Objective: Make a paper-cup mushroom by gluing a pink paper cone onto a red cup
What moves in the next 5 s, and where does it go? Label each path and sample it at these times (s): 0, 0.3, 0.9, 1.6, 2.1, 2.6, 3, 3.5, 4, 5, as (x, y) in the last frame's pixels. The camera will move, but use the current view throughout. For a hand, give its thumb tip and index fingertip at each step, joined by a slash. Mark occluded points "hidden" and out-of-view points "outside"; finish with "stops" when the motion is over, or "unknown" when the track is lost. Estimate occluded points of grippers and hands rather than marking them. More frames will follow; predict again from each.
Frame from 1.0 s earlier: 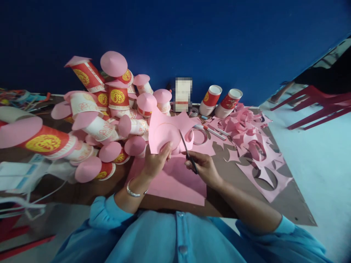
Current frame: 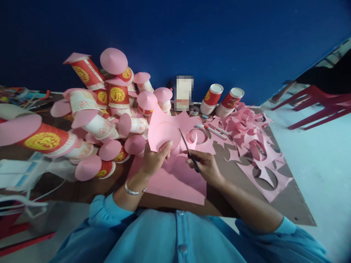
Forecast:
left hand: (173, 141)/(165, 155) (173, 141)/(164, 154) (171, 143)/(162, 155) (172, 144)/(164, 150) (168, 139)/(159, 148) (168, 141)/(163, 142) (167, 141)/(160, 141) (167, 144)/(160, 141) (165, 140)/(158, 141) (166, 137)/(157, 137)

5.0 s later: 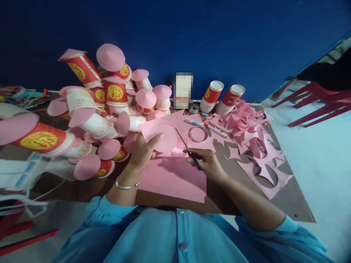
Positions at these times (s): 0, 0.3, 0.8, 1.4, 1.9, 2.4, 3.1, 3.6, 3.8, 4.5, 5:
left hand: (165, 135)/(156, 136) (166, 136)/(158, 135) (163, 137)/(156, 135) (163, 133)/(158, 134) (162, 134)/(157, 133) (164, 134)/(161, 133) (164, 133)/(161, 132) (165, 135)/(161, 133) (165, 135)/(161, 135) (168, 138)/(164, 136) (164, 136)/(161, 138)

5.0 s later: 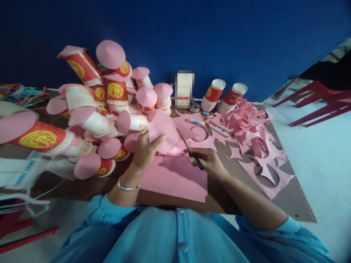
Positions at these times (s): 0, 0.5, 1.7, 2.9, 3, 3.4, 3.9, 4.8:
black-handled scissors: (189, 149) (189, 149) (189, 149) (189, 149) (189, 149) (190, 149) (190, 150) (199, 153)
right hand: (186, 160)/(184, 154) (186, 160)/(183, 155) (186, 161)/(183, 153) (187, 161)/(183, 154) (187, 161)/(183, 154) (187, 161)/(183, 154) (188, 160)/(183, 155) (200, 164)/(195, 159)

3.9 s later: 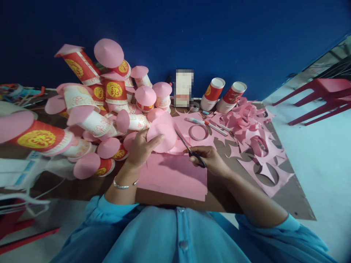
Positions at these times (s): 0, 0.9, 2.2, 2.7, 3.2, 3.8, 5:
black-handled scissors: (190, 149) (198, 151) (190, 148) stops
pink paper piece with traced circle: (162, 137) (164, 140) (170, 145) (170, 145) (169, 145) (168, 144) (166, 143)
left hand: (165, 135)/(161, 137) (167, 137)/(163, 139) (173, 141)/(168, 143) (174, 142)/(170, 143) (174, 142)/(171, 141) (174, 142)/(171, 141) (170, 139)/(168, 138)
right hand: (188, 159)/(183, 154) (199, 163)/(194, 158) (189, 159)/(187, 156) (189, 159)/(189, 159) (191, 160)/(187, 158) stops

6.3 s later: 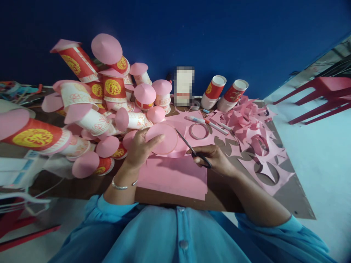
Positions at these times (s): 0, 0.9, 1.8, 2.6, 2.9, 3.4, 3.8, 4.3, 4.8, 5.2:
right hand: (192, 161)/(186, 156) (190, 161)/(186, 156) (191, 161)/(185, 155) (190, 162)/(185, 155) (190, 162)/(185, 155) (189, 162)/(185, 156) (190, 163)/(184, 155) (190, 163)/(184, 156) (191, 161)/(186, 156) (193, 150)/(188, 147)

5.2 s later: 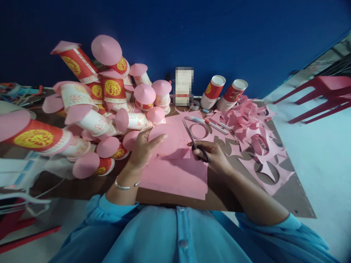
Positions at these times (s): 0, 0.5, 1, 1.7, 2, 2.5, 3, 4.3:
pink paper piece with traced circle: (165, 140) (168, 141) (168, 142) (169, 143) (169, 143) (169, 143) (169, 140) (184, 156)
left hand: (167, 134)/(166, 134) (169, 137)/(167, 132) (171, 138)/(168, 134) (172, 139)/(169, 135) (172, 139)/(169, 134) (172, 139)/(170, 136) (171, 136)/(169, 132) (188, 158)/(188, 154)
right hand: (193, 150)/(188, 147) (188, 155)/(185, 149) (187, 158)/(183, 151) (187, 159)/(182, 152) (186, 160)/(182, 151) (186, 159)/(181, 152) (190, 151)/(186, 148) (191, 152)/(191, 142)

